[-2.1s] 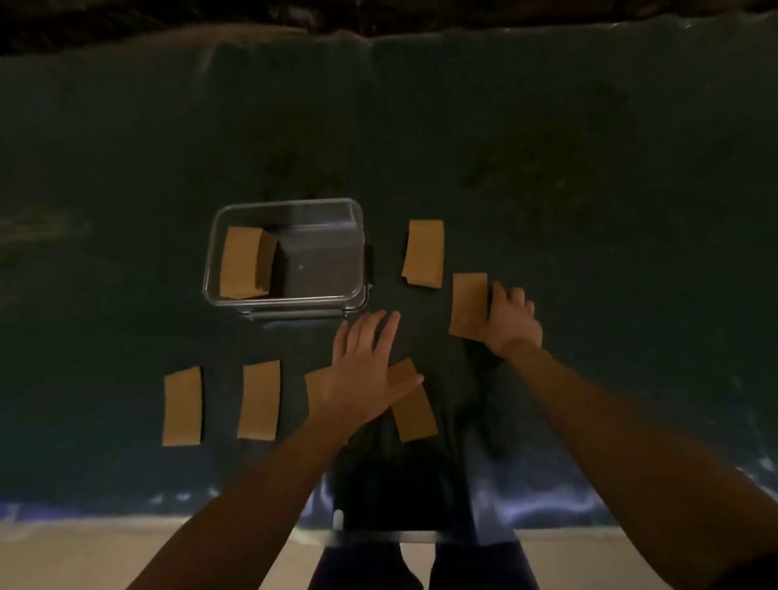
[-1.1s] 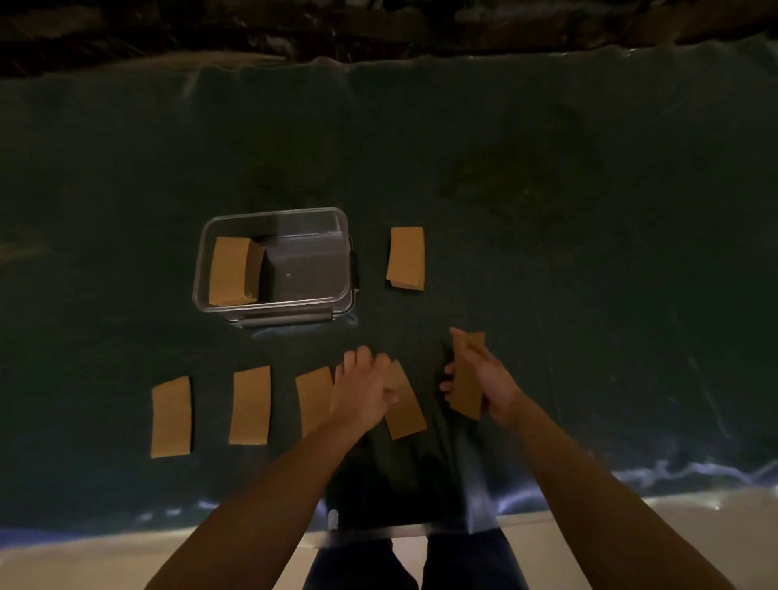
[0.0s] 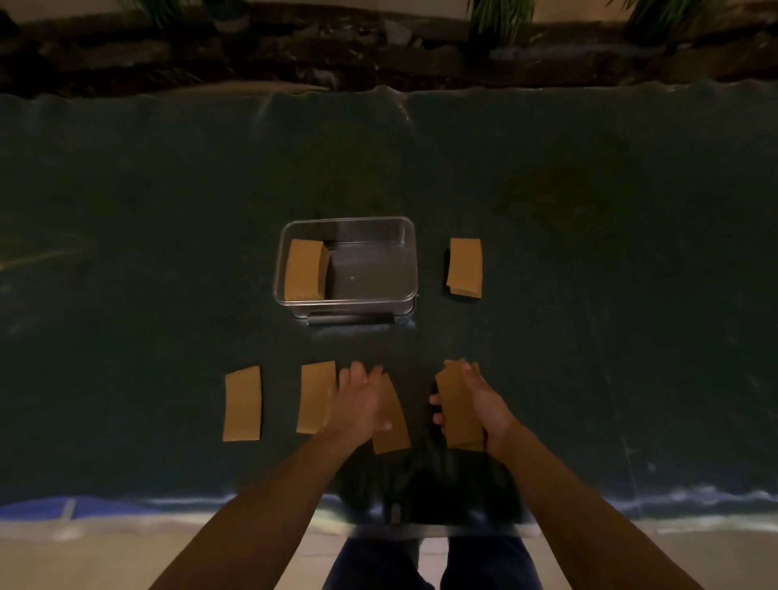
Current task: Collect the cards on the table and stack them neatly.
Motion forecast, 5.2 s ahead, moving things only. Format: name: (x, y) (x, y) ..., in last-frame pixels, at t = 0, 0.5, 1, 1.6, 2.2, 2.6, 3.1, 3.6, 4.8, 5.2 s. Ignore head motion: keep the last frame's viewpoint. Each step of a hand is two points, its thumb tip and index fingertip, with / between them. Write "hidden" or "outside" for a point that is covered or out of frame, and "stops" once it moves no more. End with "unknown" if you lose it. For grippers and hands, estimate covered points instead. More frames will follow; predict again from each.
brown cardboard card: (463, 408) (449, 409) (445, 404) hidden hidden hidden hidden hidden hidden hidden
brown cardboard card: (458, 405) (445, 408) (441, 405) hidden hidden hidden hidden hidden hidden hidden
brown cardboard card: (388, 415) (312, 402) (333, 400) (427, 401) (470, 402) (497, 435) (427, 425) (316, 393) (321, 410) hidden
brown cardboard card: (316, 397) (331, 394) (350, 394) hidden hidden hidden hidden hidden hidden hidden
brown cardboard card: (243, 404) (243, 404) (243, 404) (243, 404) (243, 404) (243, 404) (243, 404) (243, 404) (240, 402) (287, 401)
left hand: (389, 421)/(379, 368) (309, 378)/(320, 344) (340, 380)/(346, 362) (423, 381)/(425, 358) (483, 459)/(497, 337) (509, 498)/(521, 364) (437, 486)/(455, 361) (321, 447)/(334, 335) (244, 379)/(245, 368) (281, 365)/(282, 359)
right hand: (463, 364)/(442, 369) (451, 364)/(429, 371) (444, 357)/(423, 364) (436, 344)/(399, 372) (480, 334)/(450, 328) (500, 348)/(454, 356) (434, 341)/(388, 373) (329, 331)/(298, 347) (339, 361)/(315, 368) (307, 355)/(281, 376)

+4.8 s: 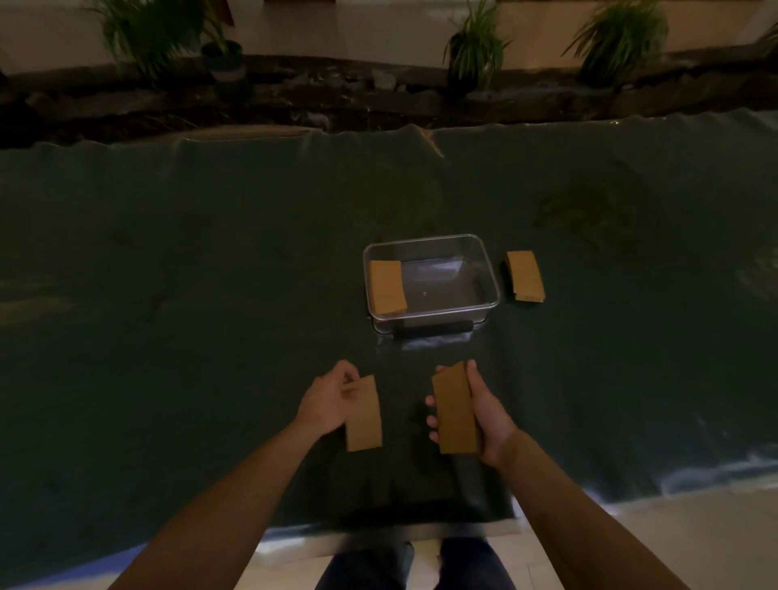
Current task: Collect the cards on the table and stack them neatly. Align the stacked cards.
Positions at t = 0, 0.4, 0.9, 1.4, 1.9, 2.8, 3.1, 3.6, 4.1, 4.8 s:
brown cardboard card: (362, 414) (426, 403) (430, 402) (442, 400) (477, 386) (615, 292) (600, 275) hidden hidden hidden
left hand: (363, 392)/(362, 380) (419, 369)/(416, 364) (430, 372)/(414, 329) (446, 444)/(464, 338) (480, 428)/(505, 326) (609, 286)/(590, 287) (588, 275)/(585, 279) (529, 261)/(519, 261) (519, 271)/(510, 271) (515, 273)/(504, 277)
right hand: (467, 361)/(434, 373) (440, 358)/(406, 383) (436, 352)/(409, 370) (449, 330)/(413, 354) (482, 313)/(441, 330) (635, 291)/(625, 293) (617, 275)/(607, 275) (556, 263)/(553, 264) (545, 269)/(542, 272) (529, 274)/(535, 277)

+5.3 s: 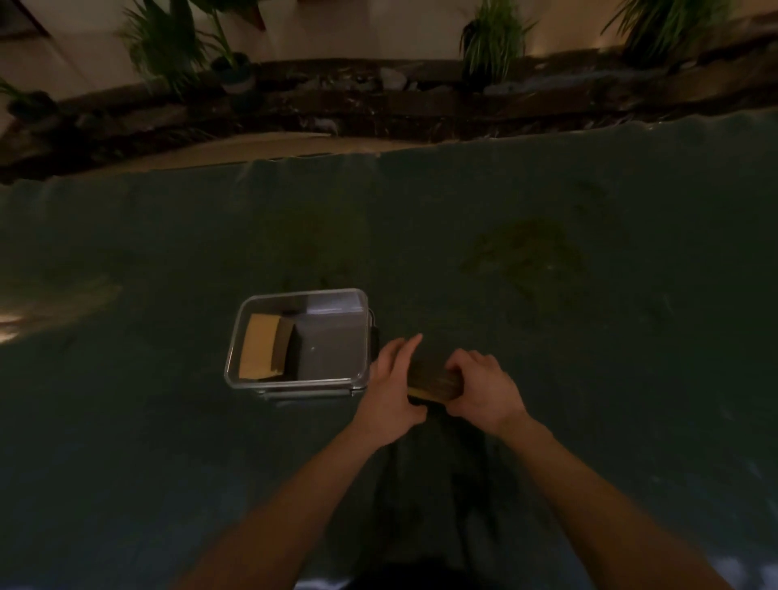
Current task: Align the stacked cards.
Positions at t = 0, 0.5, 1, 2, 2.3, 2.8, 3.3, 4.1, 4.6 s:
stack of brown cardboard cards: (433, 381) (362, 464) (296, 464) (300, 462) (302, 463) (298, 459) (312, 459) stops
left hand: (425, 412)/(420, 339) (337, 502)/(344, 457) (264, 492)/(269, 451) (227, 461)/(228, 433) (231, 450)/(241, 425) (275, 479)/(274, 434) (284, 483)/(281, 445) (280, 485)/(280, 446) (272, 481)/(276, 445)
right hand: (449, 408)/(449, 375) (359, 505)/(354, 456) (285, 495)/(296, 451) (286, 486)/(296, 446) (287, 487)/(297, 447) (286, 479)/(301, 441) (340, 472)/(374, 427) (302, 496)/(327, 441) (298, 483)/(308, 447)

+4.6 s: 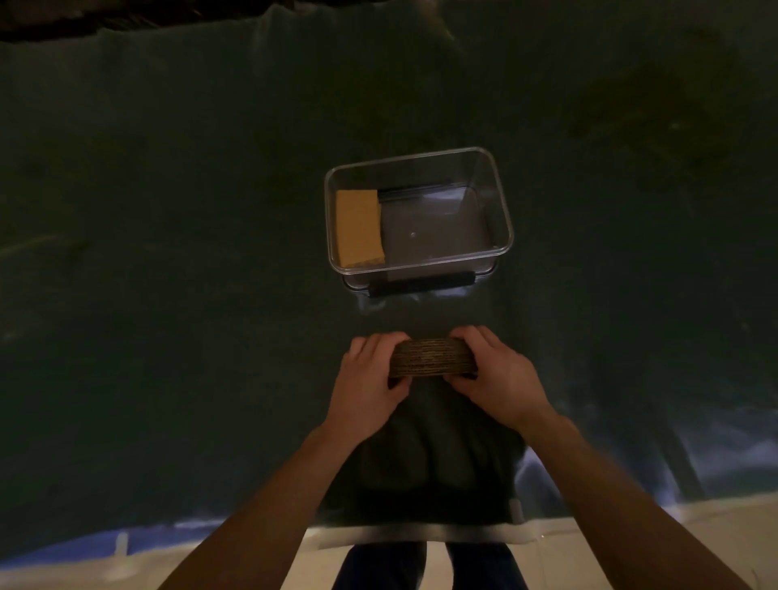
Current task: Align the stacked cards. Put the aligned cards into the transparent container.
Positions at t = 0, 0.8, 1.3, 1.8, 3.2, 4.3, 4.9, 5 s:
stack of brown cardboard cards: (432, 358) (421, 361) (420, 366) (409, 365) (604, 159) (470, 116) (491, 119) (484, 109)
left hand: (410, 380)/(409, 339) (401, 380)/(394, 346) (400, 389)/(393, 351) (402, 385)/(391, 347) (646, 121)/(615, 76) outside (553, 96)/(504, 15) (555, 70)/(486, 14)
right hand: (446, 378)/(449, 338) (437, 381)/(446, 343) (434, 392)/(442, 344) (409, 388)/(406, 343) (569, 162)/(584, 121) (432, 133)/(474, 64) (456, 169)/(479, 96) (451, 167)/(477, 88)

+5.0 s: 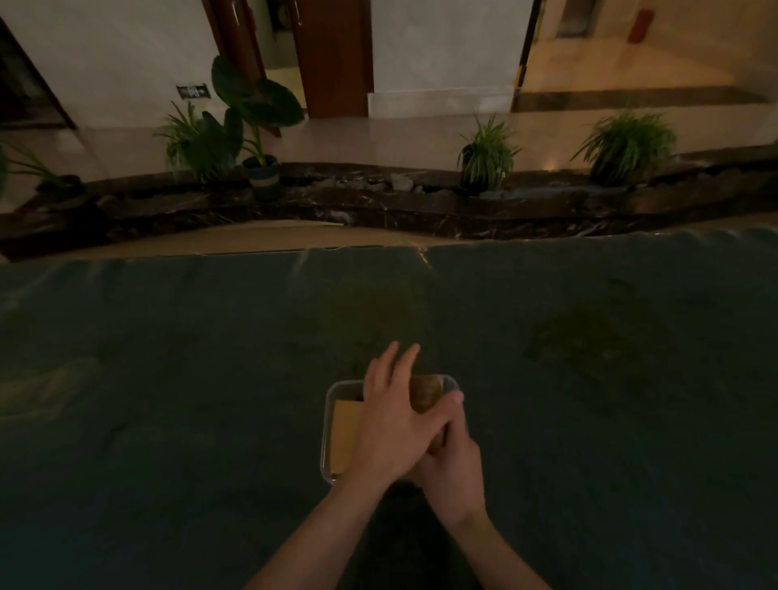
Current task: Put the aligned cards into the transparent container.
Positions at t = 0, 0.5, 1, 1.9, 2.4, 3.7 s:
stack of brown cardboard cards: (425, 404) (418, 396) (414, 391) (418, 411) (439, 433) (441, 428)
left hand: (462, 396)/(427, 345) (438, 380)/(435, 360) (433, 370)/(426, 355) (416, 389)/(404, 399) (434, 415)/(431, 423) (431, 420)/(438, 428)
right hand: (406, 433)/(421, 391) (398, 429)/(418, 387) (398, 424)/(412, 390) (463, 387)/(465, 381) (463, 407)/(455, 405) (466, 401)/(459, 403)

